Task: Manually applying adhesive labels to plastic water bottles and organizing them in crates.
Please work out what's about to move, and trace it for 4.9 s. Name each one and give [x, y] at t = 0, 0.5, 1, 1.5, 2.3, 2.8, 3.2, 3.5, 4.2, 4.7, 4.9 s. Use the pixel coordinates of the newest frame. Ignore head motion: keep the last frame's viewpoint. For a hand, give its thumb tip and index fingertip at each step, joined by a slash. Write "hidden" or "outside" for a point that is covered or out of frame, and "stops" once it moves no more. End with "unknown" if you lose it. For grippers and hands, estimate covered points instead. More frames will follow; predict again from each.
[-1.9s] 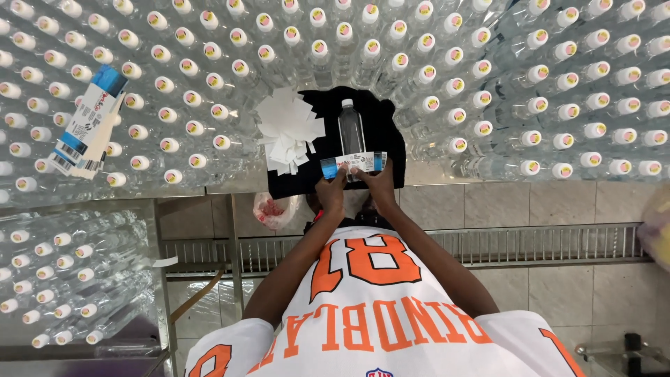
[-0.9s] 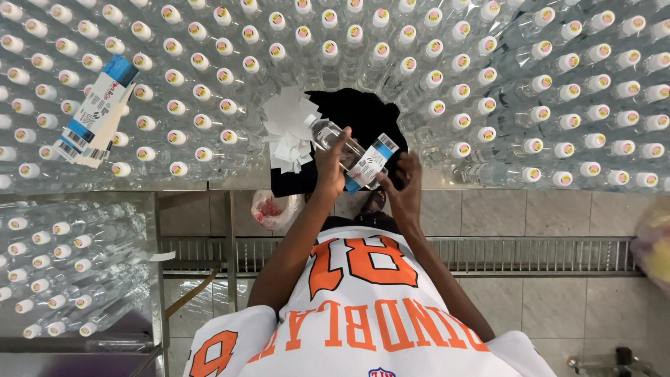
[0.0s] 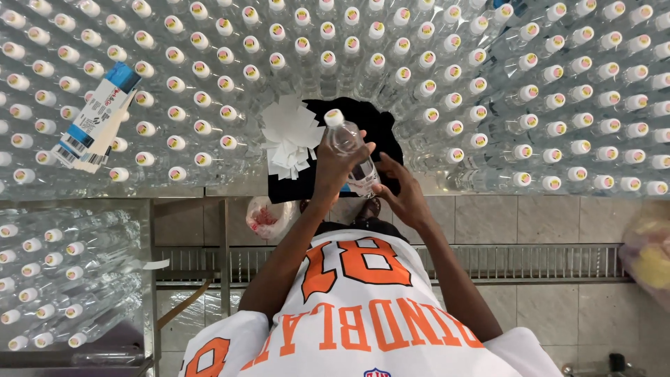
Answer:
clear plastic water bottle: [352, 155] [424, 142] [433, 170] [475, 177] [500, 46] outside hidden hidden hidden hidden hidden
blue and white bottle label: [362, 183] [371, 152] [391, 177] [423, 179] [479, 49] outside hidden hidden hidden hidden hidden
clear plastic water bottle: hidden hidden hidden hidden hidden hidden [504, 30] [515, 16] [348, 149] [294, 150] [294, 150]
left hand: [375, 144]/[353, 127] [399, 180]/[394, 149] [403, 188]/[395, 153] [438, 191]/[432, 155] [356, 197]/[354, 192] [324, 220]/[321, 210] [311, 214]/[309, 204] [288, 209]/[289, 198] [264, 184]/[272, 177] [264, 194]/[270, 183] [260, 195]/[267, 185]
right hand: [369, 186]/[380, 152] [393, 148]/[412, 131] [403, 185]/[425, 161] [446, 202]/[456, 178] unknown

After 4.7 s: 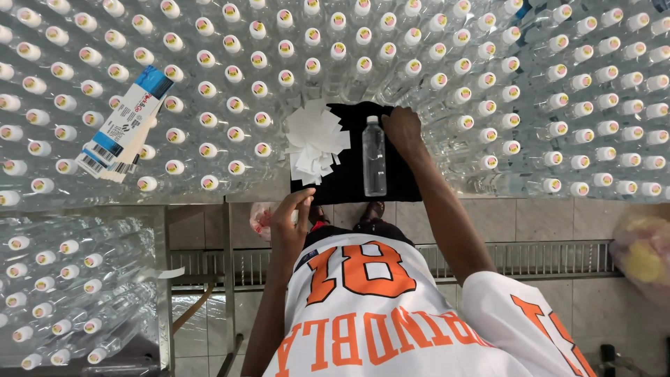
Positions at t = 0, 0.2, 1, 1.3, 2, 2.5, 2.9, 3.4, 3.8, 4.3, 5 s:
clear plastic water bottle: [374, 157] [374, 157] [396, 157] [366, 162] [387, 152] [390, 152] stops
blue and white bottle label: [127, 118] [127, 118] [127, 118] [127, 118] [136, 106] [385, 158] [414, 166] [424, 178] [431, 179] [402, 160] [411, 150]
left hand: [308, 199]/[314, 188] [304, 200]/[310, 189] [305, 193]/[312, 183] [196, 163]/[193, 146] [125, 109]/[122, 103] [376, 148]/[375, 144] [407, 143]/[408, 136] [422, 150]/[421, 145] [435, 156]/[438, 147] [386, 132]/[378, 115] [391, 163]/[390, 152]
right hand: [382, 114]/[396, 123] [367, 143]/[379, 143] [398, 157]/[410, 145] [368, 159]/[385, 148] [372, 159]/[400, 139] [402, 140]/[408, 120] [426, 148]/[426, 132] [426, 156]/[430, 144] [445, 152]/[438, 151] [446, 176]/[445, 171] [443, 144]/[450, 137]

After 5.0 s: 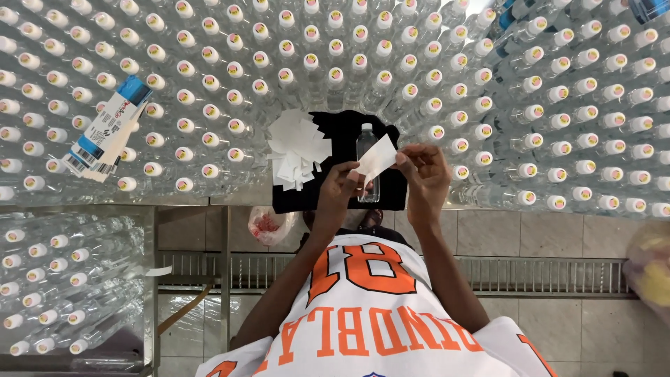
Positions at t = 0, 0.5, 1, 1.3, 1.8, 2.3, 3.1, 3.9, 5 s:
blue and white bottle label: [375, 159] [373, 177] [361, 180] [388, 163] [471, 180] [393, 173] [362, 168] [370, 182] [369, 184]
white label backing paper: hidden hidden [355, 174] [329, 155] [258, 125] [293, 134] hidden hidden hidden
left hand: [353, 171]/[356, 161] [376, 185]/[373, 161] [347, 163]/[355, 162] [307, 153]/[314, 146] [272, 153]/[276, 146] [387, 196]/[382, 170] [347, 170]/[340, 165] [351, 184]/[349, 187] [350, 187]/[348, 188]
right hand: [400, 154]/[409, 148] [379, 170]/[389, 169] [372, 176]/[380, 170] [420, 172]/[423, 161] [492, 191]/[497, 177] [415, 176]/[418, 162] [375, 190]/[372, 187] [392, 186]/[391, 187] [391, 189]/[388, 188]

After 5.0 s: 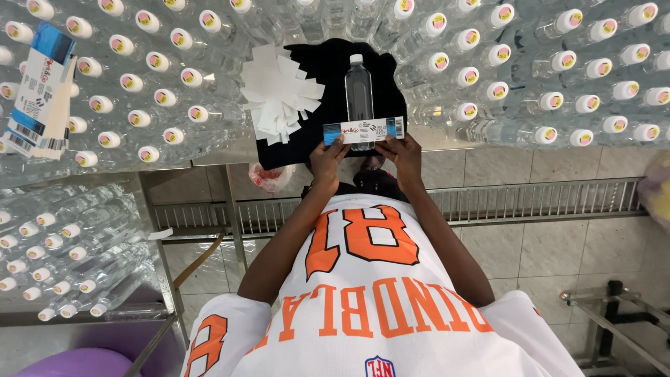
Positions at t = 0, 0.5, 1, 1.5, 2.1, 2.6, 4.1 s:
clear plastic water bottle: [359, 103] [358, 101] [356, 101] [329, 122] [335, 129] [398, 126] outside
blue and white bottle label: [363, 131] [361, 128] [363, 127] [362, 138] [365, 151] [348, 138] [543, 68]
left hand: [342, 135]/[340, 136] [347, 133]/[344, 132] [346, 133]/[347, 132] [322, 96]/[307, 84] [337, 98]/[306, 85] [429, 156]/[392, 83] [408, 162]/[386, 105]
right hand: [388, 134]/[385, 134] [375, 134]/[377, 140] [360, 136]/[392, 130] [360, 162]/[400, 118] [355, 145]/[366, 100] [366, 154]/[413, 101] [656, 55]/outside

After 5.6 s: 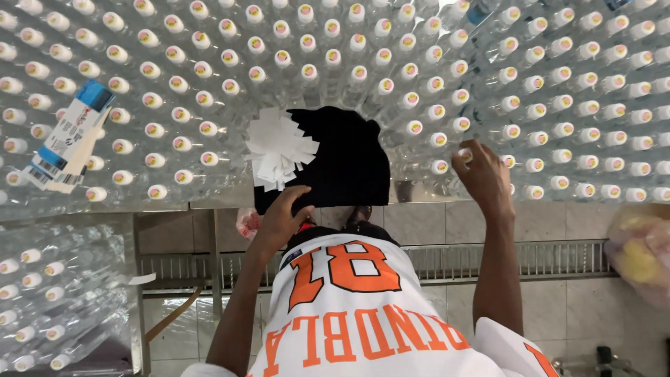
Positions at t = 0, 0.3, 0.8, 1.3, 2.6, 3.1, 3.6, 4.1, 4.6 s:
clear plastic water bottle: [450, 160] [462, 184] [366, 179] [313, 163] [343, 168] [357, 162] [331, 166] [338, 158] [348, 157]
blue and white bottle label: [70, 131] [70, 131] [70, 131] [70, 131] [70, 131] [71, 128] [82, 122] [19, 139] [264, 176]
left hand: [313, 206]/[309, 187] [296, 205]/[293, 189] [277, 207]/[276, 192] [268, 217]/[266, 202] [230, 191]/[232, 178] [97, 134]/[76, 119] [77, 131]/[73, 126] [30, 151]/[19, 150] [260, 172]/[264, 161]
right hand: [454, 157]/[460, 147] [474, 181]/[483, 177] [372, 153]/[388, 161] [324, 138]/[343, 139] [337, 166]/[358, 156] [349, 162]/[372, 152] [319, 168]/[347, 150] [322, 189]/[339, 181] [405, 263]/[394, 242]

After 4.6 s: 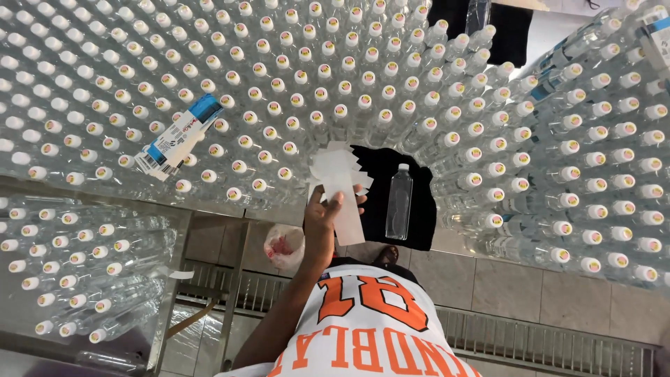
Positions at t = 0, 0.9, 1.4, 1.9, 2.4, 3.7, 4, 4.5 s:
blue and white bottle label: [341, 197] [405, 212] [432, 234] [433, 225] [432, 229] [425, 241] [423, 234] [420, 230]
left hand: [340, 192]/[342, 184] [409, 209]/[408, 198] [416, 203]/[416, 194] [421, 202]/[425, 200] [422, 208]/[426, 204] [427, 215]/[434, 209] [429, 220]/[433, 213] [422, 217]/[426, 214]
right hand: [435, 318]/[426, 293] [466, 236]/[460, 223] [434, 202]/[435, 190] [425, 211]/[434, 199] [424, 216]/[430, 206] [434, 218]/[435, 214] stops

